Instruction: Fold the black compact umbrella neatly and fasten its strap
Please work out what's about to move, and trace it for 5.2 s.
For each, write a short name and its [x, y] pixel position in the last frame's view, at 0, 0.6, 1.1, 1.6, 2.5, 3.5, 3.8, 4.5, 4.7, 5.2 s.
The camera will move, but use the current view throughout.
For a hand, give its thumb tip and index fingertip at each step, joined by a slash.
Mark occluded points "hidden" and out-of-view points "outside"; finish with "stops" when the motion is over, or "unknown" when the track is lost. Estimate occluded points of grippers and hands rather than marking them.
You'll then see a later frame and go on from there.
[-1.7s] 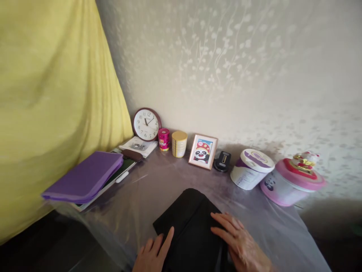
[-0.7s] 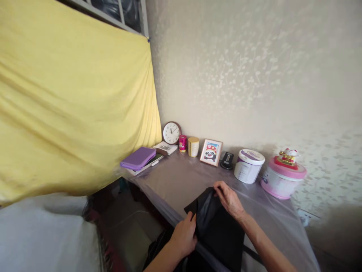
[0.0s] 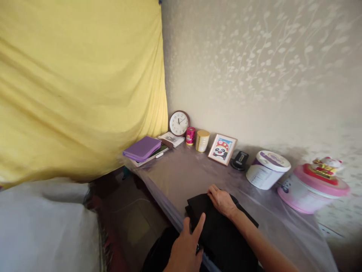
black compact umbrella: [219, 230] [222, 230] [222, 231] [221, 233] [219, 233] [217, 228] [227, 217] outside outside outside
left hand: [197, 252]/[201, 215] [197, 251]/[203, 221] [197, 250]/[200, 221] [197, 248]/[198, 221] [200, 250]/[198, 222] [196, 252]/[203, 225] unknown
right hand: [210, 193]/[209, 195] [204, 215]/[199, 214] [217, 188]/[215, 192] [218, 196]/[214, 196] [245, 231]/[236, 229] [203, 198]/[204, 199] [210, 203]/[214, 209] [267, 263]/[255, 255] [268, 244]/[258, 239] [257, 252]/[251, 250]

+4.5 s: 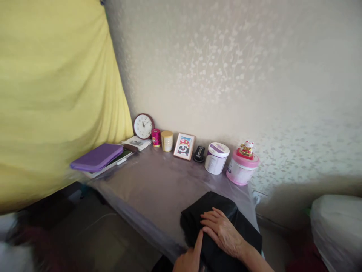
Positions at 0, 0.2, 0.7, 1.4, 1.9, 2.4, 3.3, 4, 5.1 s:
black compact umbrella: [216, 230] [221, 239] [222, 244] [224, 246] [232, 251] [226, 247] [227, 239] [224, 240] [224, 242]
left hand: outside/[201, 233] [202, 268]/[201, 230] [202, 268]/[200, 231] outside/[202, 236] outside/[207, 240] outside/[206, 241] outside/[211, 248] [210, 268]/[203, 236] [211, 267]/[202, 236]
right hand: [206, 227]/[199, 224] [210, 212]/[205, 211] [200, 222]/[199, 222] [276, 270]/[257, 248] [267, 258]/[252, 247] [214, 216]/[210, 215] [190, 237]/[186, 239] [218, 205]/[214, 204] [268, 265]/[253, 256]

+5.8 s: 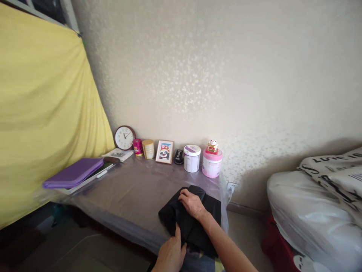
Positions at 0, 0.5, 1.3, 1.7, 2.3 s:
left hand: [181, 244]/[177, 225] [183, 251]/[190, 221] [180, 243]/[190, 220] [180, 244]/[188, 219] [182, 240]/[184, 217]
right hand: [181, 200]/[178, 200] [180, 200]/[179, 201] [191, 187]/[191, 190] [187, 191]/[189, 194] [216, 211]/[216, 210]

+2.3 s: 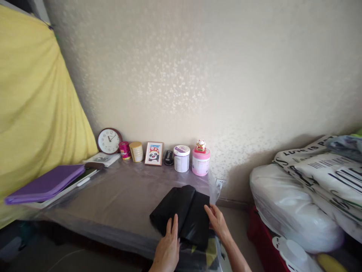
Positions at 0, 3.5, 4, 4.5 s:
black compact umbrella: [181, 215] hidden [119, 206] [122, 204]

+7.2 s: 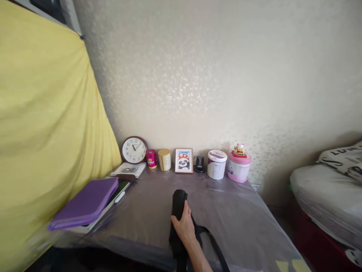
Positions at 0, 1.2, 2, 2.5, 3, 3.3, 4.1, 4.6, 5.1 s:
black compact umbrella: [181, 225] [174, 217] [177, 215] [179, 221] [179, 223] [180, 226] [184, 223] [184, 223] [182, 221]
right hand: [176, 216]/[186, 200] [174, 209]/[186, 194] [179, 204]/[186, 193] [180, 206]/[183, 198] [177, 208]/[185, 198] [182, 208]/[179, 206] [182, 207]/[185, 205] [184, 209]/[183, 207] [181, 209]/[186, 207]

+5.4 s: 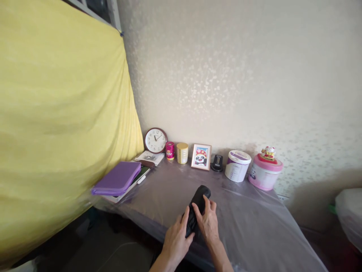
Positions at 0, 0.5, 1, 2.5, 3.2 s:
black compact umbrella: [195, 212] [193, 213] [193, 214] [190, 217] [190, 215]
left hand: [189, 234]/[187, 208] [187, 235]/[191, 213] [187, 235]/[192, 213] [172, 247]/[185, 218] [177, 241]/[180, 214]
right hand: [196, 205]/[202, 197] [197, 213]/[195, 212] [204, 215]/[201, 215] [193, 209]/[188, 209] [229, 220]/[225, 219]

